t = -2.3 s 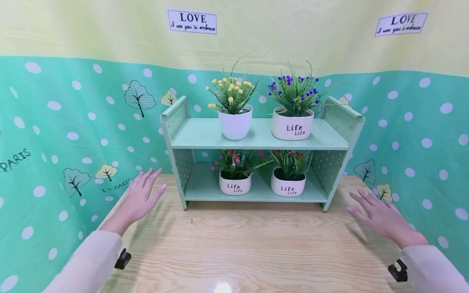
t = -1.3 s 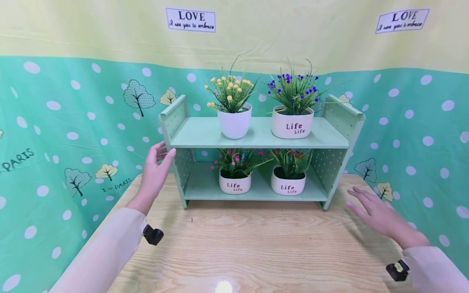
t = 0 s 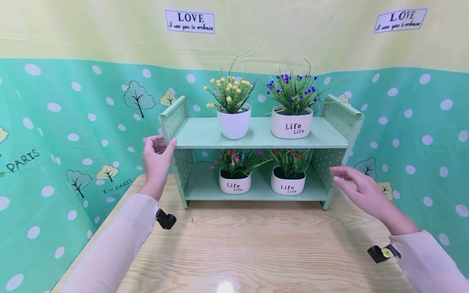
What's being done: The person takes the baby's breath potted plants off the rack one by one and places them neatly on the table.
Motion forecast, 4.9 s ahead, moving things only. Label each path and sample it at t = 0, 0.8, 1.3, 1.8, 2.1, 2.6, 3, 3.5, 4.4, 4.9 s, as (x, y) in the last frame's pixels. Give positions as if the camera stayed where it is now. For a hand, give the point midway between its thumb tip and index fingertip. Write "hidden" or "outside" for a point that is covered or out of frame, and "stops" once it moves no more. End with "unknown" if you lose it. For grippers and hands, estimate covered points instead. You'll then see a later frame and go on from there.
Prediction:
purple flowers in oval white pot: (292, 112) (292, 112) (292, 112) (292, 112) (292, 113) (293, 113) (296, 114) (301, 115) (314, 119) (327, 127)
right hand: (332, 175) (319, 132) (314, 110) (307, 110) (305, 110) (302, 114) (305, 115) (310, 118) (327, 122) (340, 133)

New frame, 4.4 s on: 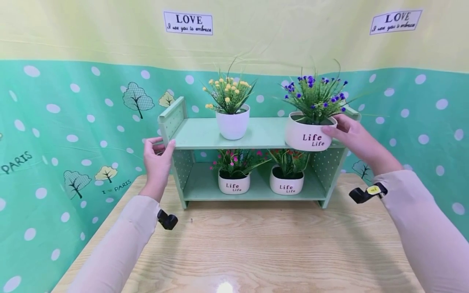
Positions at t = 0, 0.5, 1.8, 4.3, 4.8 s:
purple flowers in oval white pot: (312, 120) (325, 127) (357, 172) hidden hidden
right hand: (324, 122) (338, 133) (378, 175) unknown

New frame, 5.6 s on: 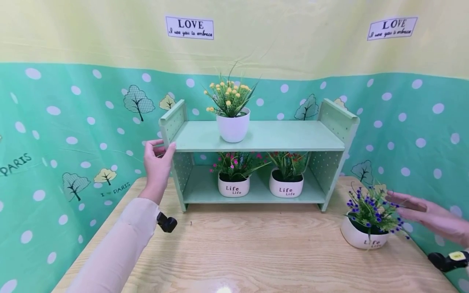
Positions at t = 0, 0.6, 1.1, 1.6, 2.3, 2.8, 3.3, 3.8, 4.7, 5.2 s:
right hand: (391, 201) (392, 173) (383, 155) (354, 146) (313, 129) (285, 124) (262, 118) (249, 113) (238, 112) (239, 112)

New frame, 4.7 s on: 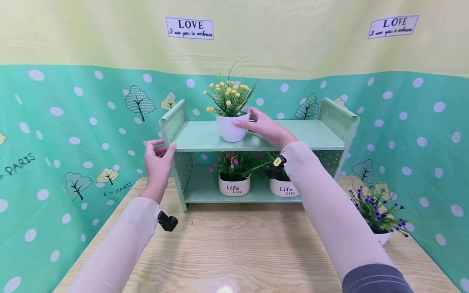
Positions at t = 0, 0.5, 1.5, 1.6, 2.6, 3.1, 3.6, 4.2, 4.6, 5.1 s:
yellow flowers in round white pot: (232, 115) (233, 115) (240, 117) (241, 117) (258, 123) (266, 126) (278, 132) (296, 146) (303, 159) (307, 177)
right hand: (237, 111) (239, 112) (247, 113) (248, 114) (265, 124) (273, 132) (289, 130) (309, 145) (317, 158) (322, 177)

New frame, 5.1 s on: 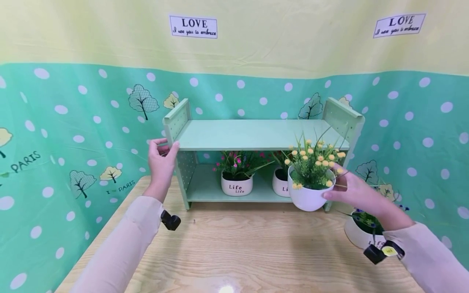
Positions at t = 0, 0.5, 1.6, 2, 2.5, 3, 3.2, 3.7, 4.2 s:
yellow flowers in round white pot: (312, 177) (317, 195) (314, 214) (316, 216) stops
right hand: (327, 177) (331, 195) (323, 216) (323, 218) (329, 221) (334, 224) (334, 223) (336, 216) (343, 197)

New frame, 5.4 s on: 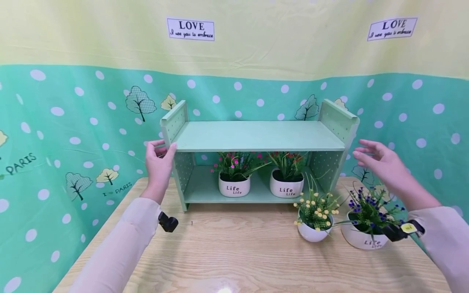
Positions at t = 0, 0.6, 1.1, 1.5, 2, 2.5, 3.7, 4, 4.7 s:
left hand: (165, 141) (165, 141) (165, 140) (165, 140) (167, 144) (183, 154) (238, 190) (251, 193) (271, 182)
right hand: (357, 146) (350, 141) stops

